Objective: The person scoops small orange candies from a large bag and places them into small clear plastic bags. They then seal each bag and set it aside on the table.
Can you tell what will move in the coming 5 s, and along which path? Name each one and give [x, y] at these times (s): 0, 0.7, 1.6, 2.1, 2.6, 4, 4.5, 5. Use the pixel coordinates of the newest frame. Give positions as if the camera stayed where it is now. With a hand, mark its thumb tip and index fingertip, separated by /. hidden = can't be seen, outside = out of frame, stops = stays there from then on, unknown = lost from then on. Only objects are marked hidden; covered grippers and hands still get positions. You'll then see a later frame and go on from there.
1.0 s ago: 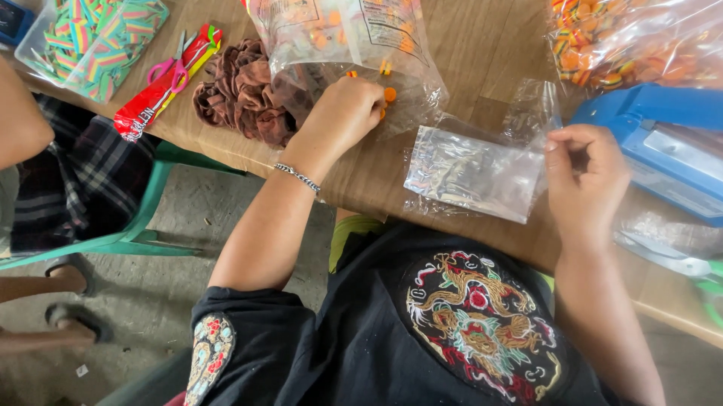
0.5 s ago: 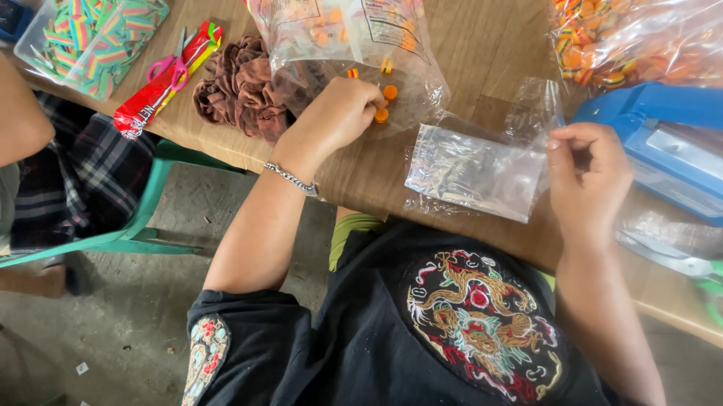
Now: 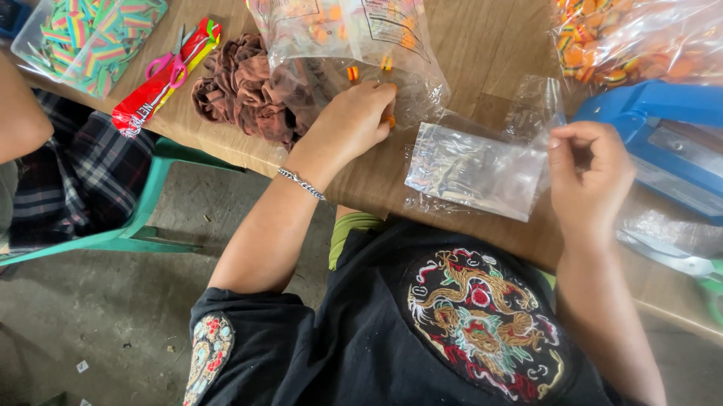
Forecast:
orange burger-shaped candy: [390, 120] [392, 116] [398, 106] stops
left hand: [382, 122]/[381, 119] [374, 112]/[380, 119] [340, 91]/[360, 83] [374, 99]/[407, 77] [365, 66]/[378, 72] [378, 75]/[398, 84] [366, 78]/[399, 84] [360, 60]/[368, 72]

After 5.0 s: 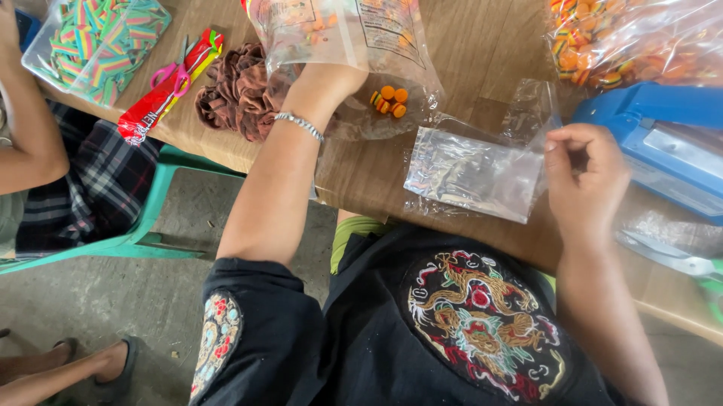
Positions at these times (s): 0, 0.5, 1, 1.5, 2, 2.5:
left hand: [360, 67]/[368, 78] [392, 63]/[387, 74] [376, 67]/[387, 83] outside/[395, 11] outside [390, 33]/[407, 38]

